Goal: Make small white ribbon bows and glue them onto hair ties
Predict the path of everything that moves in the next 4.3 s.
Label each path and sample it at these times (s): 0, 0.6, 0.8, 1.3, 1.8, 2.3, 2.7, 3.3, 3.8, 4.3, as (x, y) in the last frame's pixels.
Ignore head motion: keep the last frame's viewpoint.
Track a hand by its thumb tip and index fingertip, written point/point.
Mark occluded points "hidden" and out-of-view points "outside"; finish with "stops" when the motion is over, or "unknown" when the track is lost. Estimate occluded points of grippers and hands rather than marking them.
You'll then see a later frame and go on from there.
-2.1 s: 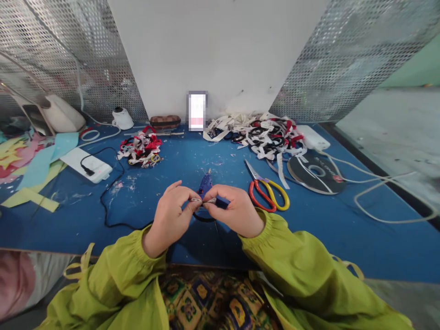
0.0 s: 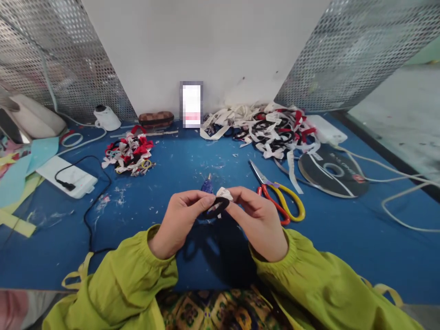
black hair tie with white bow: (219, 204) (224, 205) (224, 206) (223, 204) (148, 154) (144, 163) stops
blue hot glue gun: (207, 186) (207, 186) (207, 186) (207, 186) (210, 201) (223, 184) (221, 178) (229, 173) (219, 178) (211, 180)
left hand: (217, 197)/(219, 202) (228, 203)/(219, 209) (227, 205)/(218, 211) (223, 199)/(217, 209) (151, 155)/(146, 152) (129, 155)/(116, 141) (226, 206)/(219, 188) (191, 173)/(188, 176) (147, 126)/(149, 129) (128, 90)/(122, 110)
right hand: (221, 199)/(220, 201) (221, 201)/(224, 206) (220, 203)/(223, 206) (223, 200)/(223, 205) (225, 215)/(227, 210) (229, 197)/(233, 203) (228, 198)/(229, 196) (238, 192)/(238, 184) (231, 198)/(231, 191) (229, 200)/(228, 196)

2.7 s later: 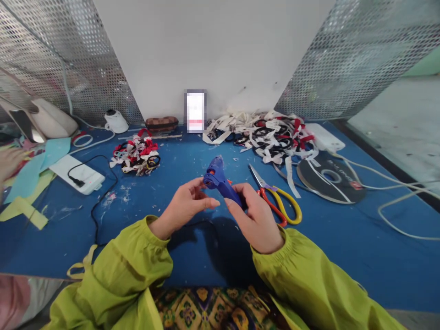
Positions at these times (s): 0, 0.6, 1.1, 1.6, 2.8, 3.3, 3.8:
blue hot glue gun: (221, 181) (229, 176) (220, 181) (215, 182) (207, 189) (235, 171) (237, 166)
left hand: (224, 204)/(219, 188) (193, 172)/(190, 175) (155, 129)/(156, 132) (139, 97)/(133, 115) (203, 162)/(197, 170) (179, 150)/(180, 163) (196, 155)/(200, 162)
right hand: (227, 197)/(227, 195) (236, 192)/(236, 185) (229, 197)/(229, 191) (228, 199)/(226, 196) (222, 208)/(219, 203) (247, 190)/(237, 197) (253, 186)/(240, 191)

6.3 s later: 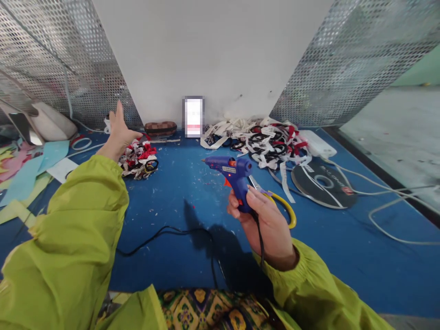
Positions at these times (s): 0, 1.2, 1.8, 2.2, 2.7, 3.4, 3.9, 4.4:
blue hot glue gun: (234, 174) (210, 192) (209, 197) stops
left hand: (141, 123)/(132, 112) (163, 153)/(184, 157) (201, 192)/(212, 208) (206, 193)/(215, 210) (215, 204)/(209, 203) (205, 197)/(202, 211) (196, 187)/(193, 193) (176, 170)/(176, 176)
right hand: (245, 190)/(236, 196) (219, 206)/(220, 207) (221, 201)/(214, 199) (219, 209)/(219, 216) (226, 203)/(227, 211) (220, 207)/(219, 209) (222, 205)/(221, 205) (218, 208)/(217, 209)

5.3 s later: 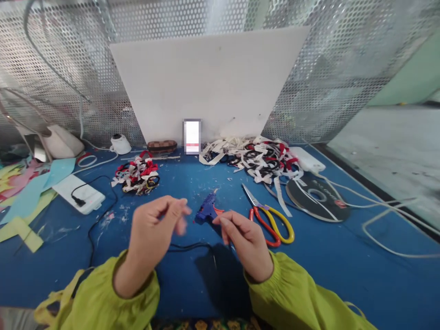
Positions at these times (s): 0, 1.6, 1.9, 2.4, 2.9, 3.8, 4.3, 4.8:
white ribbon strip: (280, 197) (320, 156) (333, 109) (280, 51) (249, 122) (210, 163) (233, 153) (230, 155)
left hand: (188, 204)/(188, 212) (205, 219)/(206, 226) (203, 214)/(203, 225) (202, 164)/(201, 148) (201, 165)/(214, 176) (207, 164)/(218, 176) (210, 168)/(218, 181) (209, 164)/(208, 179)
right hand: (224, 216)/(213, 221) (319, 136)/(316, 133) (360, 51)/(357, 50) unknown

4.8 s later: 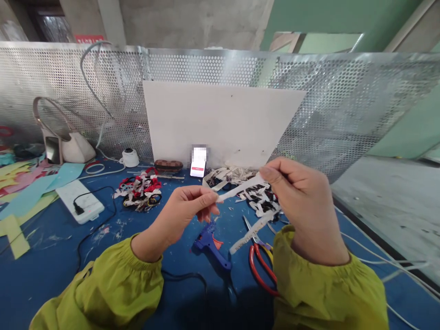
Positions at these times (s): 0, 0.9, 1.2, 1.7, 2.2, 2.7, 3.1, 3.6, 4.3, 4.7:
left hand: (221, 194)/(217, 207) (224, 201)/(223, 205) (226, 203)/(220, 204) (229, 210)/(218, 207) (230, 212)/(223, 206) (232, 212)/(225, 210) (232, 202)/(224, 213) (226, 208)/(224, 215) (226, 202)/(227, 213) (223, 209)/(227, 213)
right hand: (261, 168)/(266, 185) (265, 167)/(268, 183) (265, 166)/(267, 181) (258, 164)/(260, 181) (257, 165)/(260, 180) (258, 164)/(260, 178) (257, 164)/(261, 179) (265, 163)/(267, 179) stops

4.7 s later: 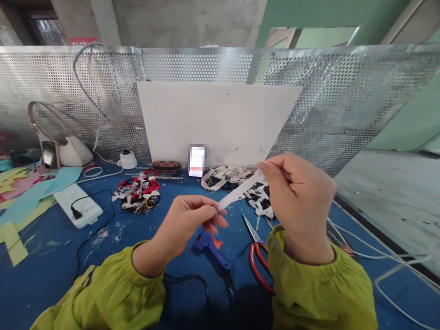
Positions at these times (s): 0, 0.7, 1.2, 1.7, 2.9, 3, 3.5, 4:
white ribbon strip: (241, 191) (259, 179) (242, 187) (237, 191) (195, 170) (191, 169) (183, 172) (207, 197)
left hand: (220, 211)/(224, 215) (204, 185)/(205, 188) (204, 195)/(208, 185) (223, 194)/(232, 198) (184, 173)/(178, 149) (181, 170)/(172, 147) (191, 176)/(173, 148) (204, 199)/(201, 166)
right hand: (261, 161)/(263, 178) (279, 157)/(280, 174) (266, 161)/(269, 181) (253, 167)/(255, 184) (211, 181)/(206, 177) (209, 181)/(205, 175) (203, 195)/(195, 198) (206, 197)/(197, 200)

